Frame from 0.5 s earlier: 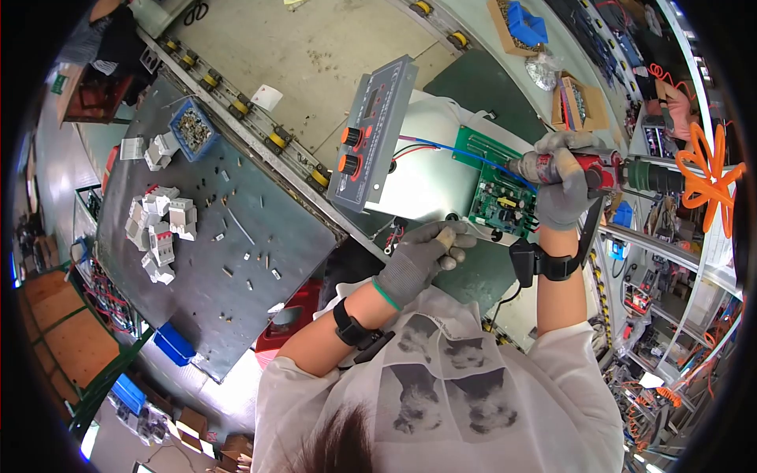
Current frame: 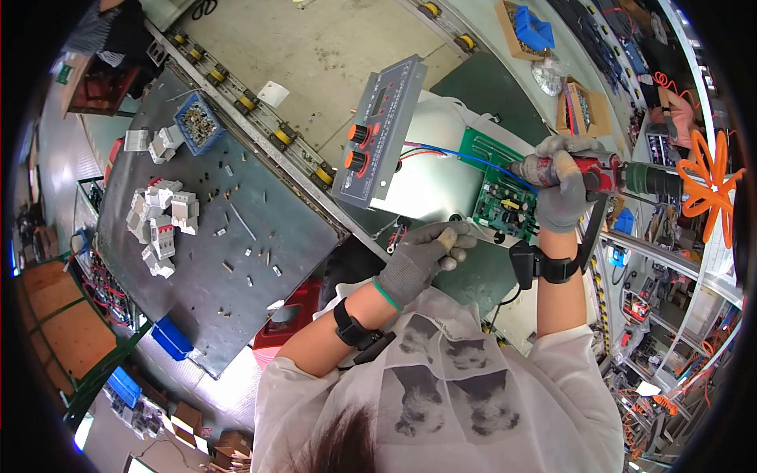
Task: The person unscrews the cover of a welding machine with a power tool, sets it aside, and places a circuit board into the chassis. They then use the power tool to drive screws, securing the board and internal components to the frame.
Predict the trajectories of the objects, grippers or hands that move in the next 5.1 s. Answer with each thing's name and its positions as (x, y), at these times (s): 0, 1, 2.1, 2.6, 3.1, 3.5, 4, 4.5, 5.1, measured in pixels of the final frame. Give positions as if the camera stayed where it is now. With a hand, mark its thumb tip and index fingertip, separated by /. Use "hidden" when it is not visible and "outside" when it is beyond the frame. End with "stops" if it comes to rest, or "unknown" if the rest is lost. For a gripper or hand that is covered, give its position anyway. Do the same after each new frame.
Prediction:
red and grey pneumatic screwdriver: (594, 176) (618, 249) (627, 213) (612, 190) (609, 199) (607, 194) (613, 200) (627, 263) (648, 274)
left hand: (451, 228)/(464, 228) (480, 220)/(496, 215) (460, 247)/(472, 238) (465, 240)/(470, 244) (472, 237)/(479, 242) (478, 239)/(488, 238) (481, 231)/(488, 225) (512, 220)/(514, 231) (521, 220)/(533, 243)
right hand: (557, 155)/(572, 144) (625, 256)/(641, 222) (630, 208)/(646, 189) (602, 173)/(612, 162) (594, 191)/(606, 173) (583, 179)/(601, 167) (602, 192)/(616, 169) (637, 277)/(653, 249) (660, 292)/(675, 269)

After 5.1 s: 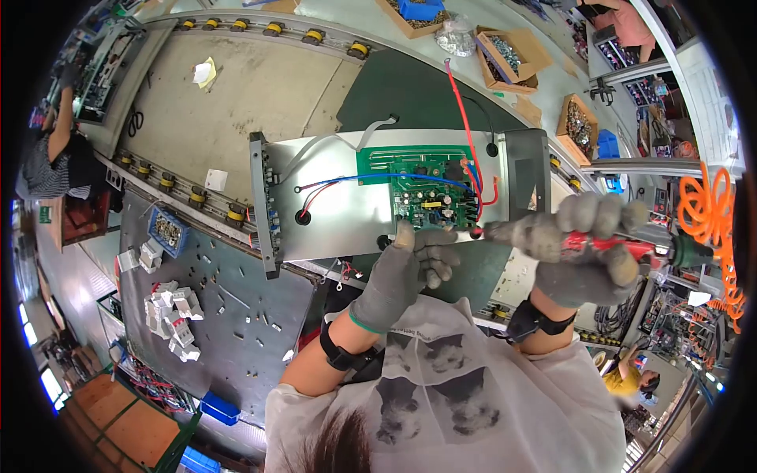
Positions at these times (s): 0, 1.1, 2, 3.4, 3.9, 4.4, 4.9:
red and grey pneumatic screwdriver: (588, 244) (545, 166) (607, 206) (351, 431) (345, 390) (352, 319) (356, 290)
left hand: (420, 228)/(452, 241) (415, 257)/(428, 244) (305, 331)/(309, 327) (218, 313)/(211, 309) (249, 304)/(255, 307) (273, 270)/(279, 277) (265, 258)/(272, 265)
right hand: (617, 261)/(632, 221) (515, 160)/(531, 136) (646, 229)/(642, 187) (343, 434)/(349, 415) (335, 392)/(353, 365) (343, 315)/(367, 297) (346, 285)/(370, 272)

